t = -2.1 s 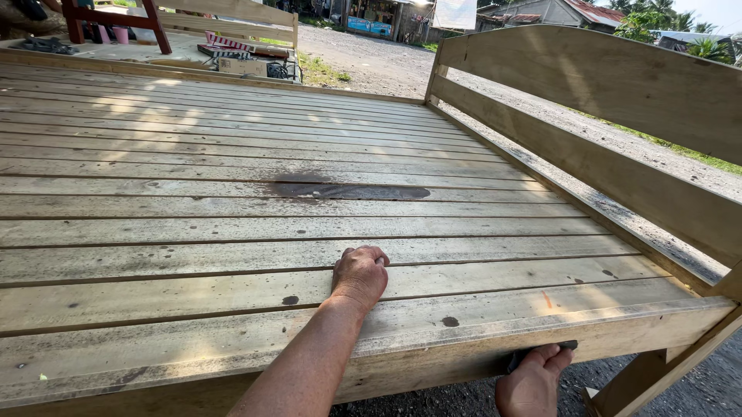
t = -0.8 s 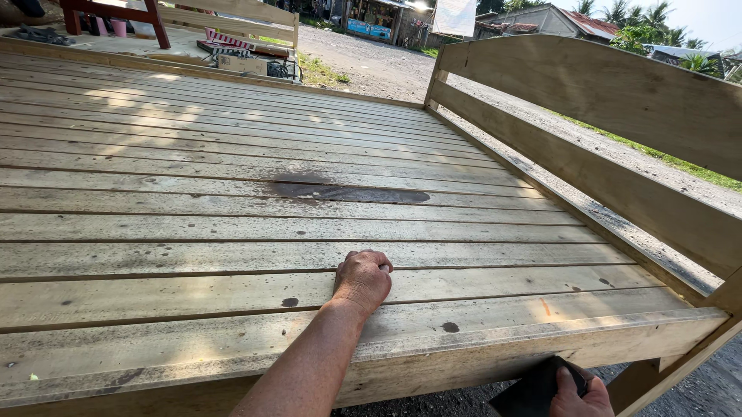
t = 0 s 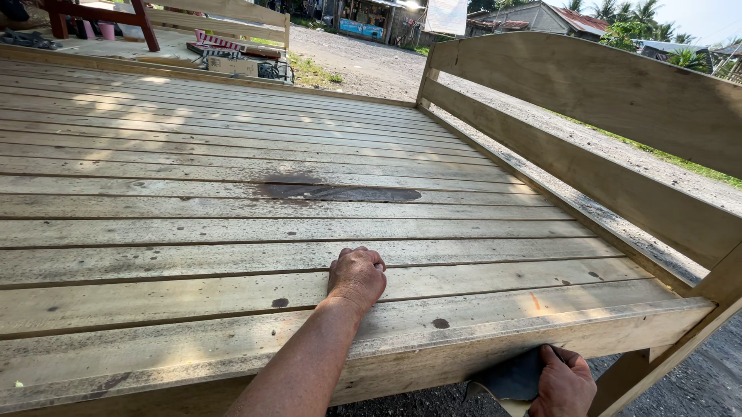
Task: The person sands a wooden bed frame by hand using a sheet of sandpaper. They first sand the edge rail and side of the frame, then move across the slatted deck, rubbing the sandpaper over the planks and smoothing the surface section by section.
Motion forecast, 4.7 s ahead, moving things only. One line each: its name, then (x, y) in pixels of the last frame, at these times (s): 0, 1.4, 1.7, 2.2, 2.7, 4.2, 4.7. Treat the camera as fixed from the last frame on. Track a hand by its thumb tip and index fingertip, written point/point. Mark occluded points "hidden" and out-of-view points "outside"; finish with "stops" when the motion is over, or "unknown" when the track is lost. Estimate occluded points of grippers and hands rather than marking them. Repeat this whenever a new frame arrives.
dark folded sandpaper sheet: (515, 378) (495, 383) (520, 374) (500, 375) (494, 377) (486, 370) (469, 375)
left hand: (378, 267)/(385, 270) (375, 273)/(383, 279) (375, 274)/(382, 278) (374, 274)/(381, 280) (379, 275)/(385, 283) stops
right hand: (547, 339)/(549, 339) (536, 346)/(536, 346) (555, 346)/(559, 352) (541, 342)/(545, 345) (534, 345)/(537, 347) (490, 352)/(525, 359) (448, 363)/(488, 342)

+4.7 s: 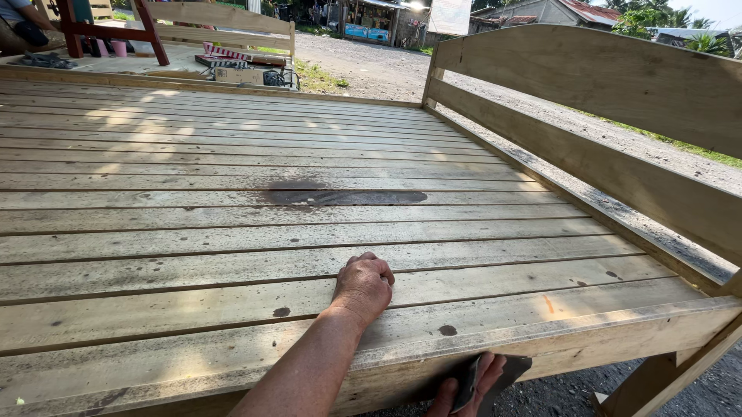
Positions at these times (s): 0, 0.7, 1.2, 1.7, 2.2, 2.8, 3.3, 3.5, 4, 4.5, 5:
dark folded sandpaper sheet: (481, 378) (544, 371) (537, 379) (557, 382) (513, 378) (482, 341) (427, 321) (414, 328) (272, 362) (277, 390) (367, 393)
left hand: (385, 282)/(393, 288) (378, 283)/(382, 288) (374, 282)/(377, 289) (373, 282)/(376, 287) (373, 284)/(377, 289) (377, 276)/(380, 284) (358, 258)/(364, 262) (285, 265)/(288, 266) (190, 270)/(192, 268) (163, 293)/(157, 270) (163, 289)/(156, 274)
right hand: (459, 366)/(501, 343) (539, 349)/(581, 346) (537, 358)/(554, 347) (560, 357)/(564, 347) (502, 370)/(538, 353) (420, 374)/(430, 339) (369, 365)/(376, 321) (367, 371)/(365, 345) (258, 410)/(236, 388) (260, 415)/(227, 400) outside/(247, 409)

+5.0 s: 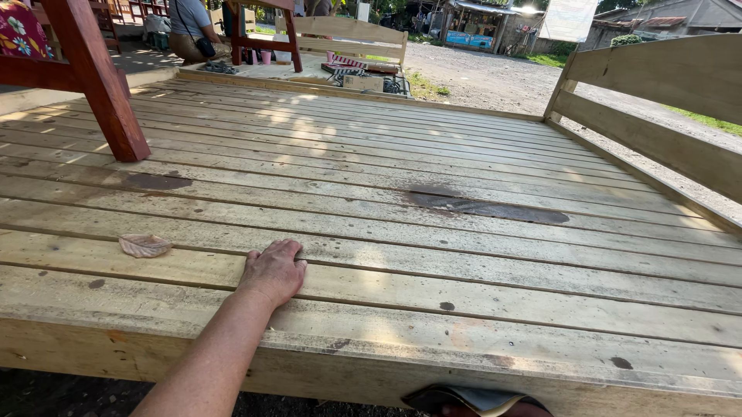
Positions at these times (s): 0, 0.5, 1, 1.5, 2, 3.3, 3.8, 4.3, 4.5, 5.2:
dark folded sandpaper sheet: (473, 401) (491, 407) (431, 406) (385, 386) (354, 384) (396, 351) (418, 332) (505, 347) (385, 358) (401, 386)
left hand: (303, 261)/(297, 247) (299, 264)/(295, 247) (296, 264)/(294, 246) (287, 262)/(287, 248) (283, 264)/(283, 248) (285, 265)/(282, 243) (287, 264)/(282, 241) (287, 262)/(284, 240) (284, 265)/(282, 242) (280, 267)/(278, 245)
right hand: (389, 405)/(359, 382) (405, 404)/(373, 382) (447, 411)/(414, 385) outside/(367, 416) outside/(337, 411) (403, 407)/(366, 381) (379, 410)/(371, 355) (435, 408)/(435, 354) outside/(358, 385) outside/(376, 408)

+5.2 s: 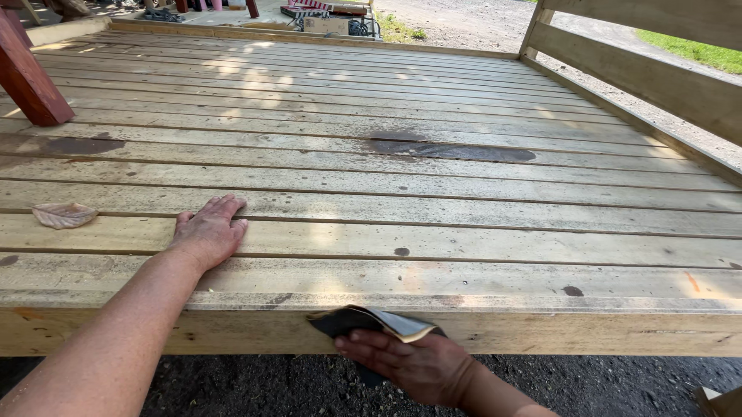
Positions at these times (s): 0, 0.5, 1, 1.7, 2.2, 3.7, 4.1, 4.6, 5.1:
dark folded sandpaper sheet: (371, 327) (349, 347) (373, 342) (404, 338) (533, 326) (649, 342) outside (672, 316) outside
left hand: (244, 223)/(240, 201) (252, 221)/(247, 199) (257, 220)/(251, 198) (241, 224)/(236, 202) (238, 222)/(235, 199) (249, 231)/(244, 207) (420, 206)/(417, 184) (494, 188)/(489, 173) outside
right hand: (390, 367)/(347, 349) (370, 381)/(331, 363) (378, 377)/(345, 359) (406, 392)/(381, 359) (455, 324)/(501, 293) (693, 341)/(712, 355) (706, 321)/(718, 288) (590, 351)/(601, 308) outside

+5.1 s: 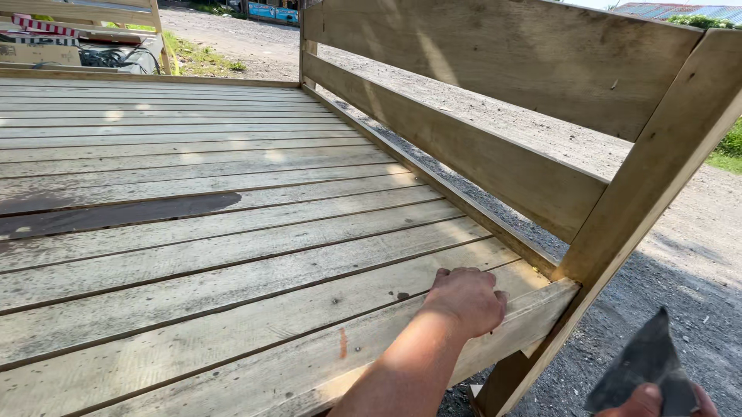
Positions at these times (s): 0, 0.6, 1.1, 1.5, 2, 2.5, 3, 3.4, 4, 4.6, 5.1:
dark folded sandpaper sheet: (645, 368) (623, 287) (606, 306) (608, 337) (570, 380) (569, 355) (556, 367) (568, 364) (560, 370) (562, 373) (571, 371)
left hand: (503, 293)/(486, 292) (489, 284)/(481, 283) (475, 297)/(480, 288) (477, 295)/(484, 285) (482, 299)/(486, 279) (487, 299)/(489, 281) (492, 301)/(492, 285) (497, 302)/(497, 285) (496, 302)/(496, 286) stops
right hand: (652, 373)/(670, 370) (583, 293)/(605, 288) (573, 323)/(589, 327) (565, 325)/(572, 327) (564, 375)/(596, 362) (565, 330)/(575, 336) (570, 332)/(583, 343) (568, 340)/(583, 343) (567, 342)/(578, 343) (567, 343)/(581, 342) (564, 336)/(572, 340)

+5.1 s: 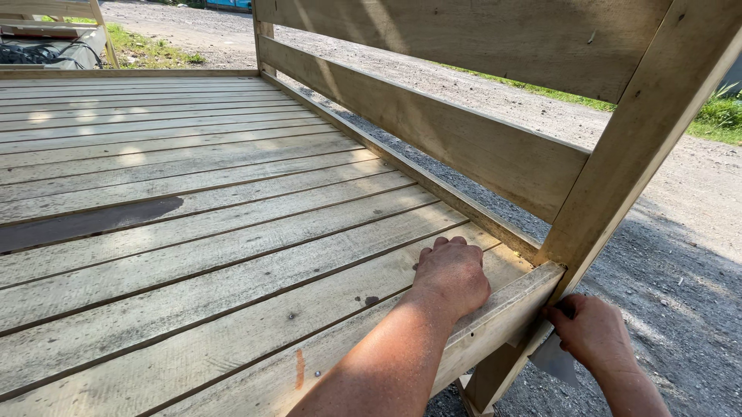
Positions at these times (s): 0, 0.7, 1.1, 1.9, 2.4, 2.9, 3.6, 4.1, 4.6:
dark folded sandpaper sheet: (554, 345) (539, 349) (556, 336) (545, 340) (529, 347) (528, 342) (534, 340) (528, 338) (524, 337)
right hand: (546, 311)/(553, 314) (540, 314)/(553, 316) (547, 310)/(558, 314) (548, 313)/(555, 322) (550, 314)/(545, 317) (552, 310)/(545, 312) (566, 318)/(558, 311) (563, 314)/(555, 309) (554, 310)/(548, 306)

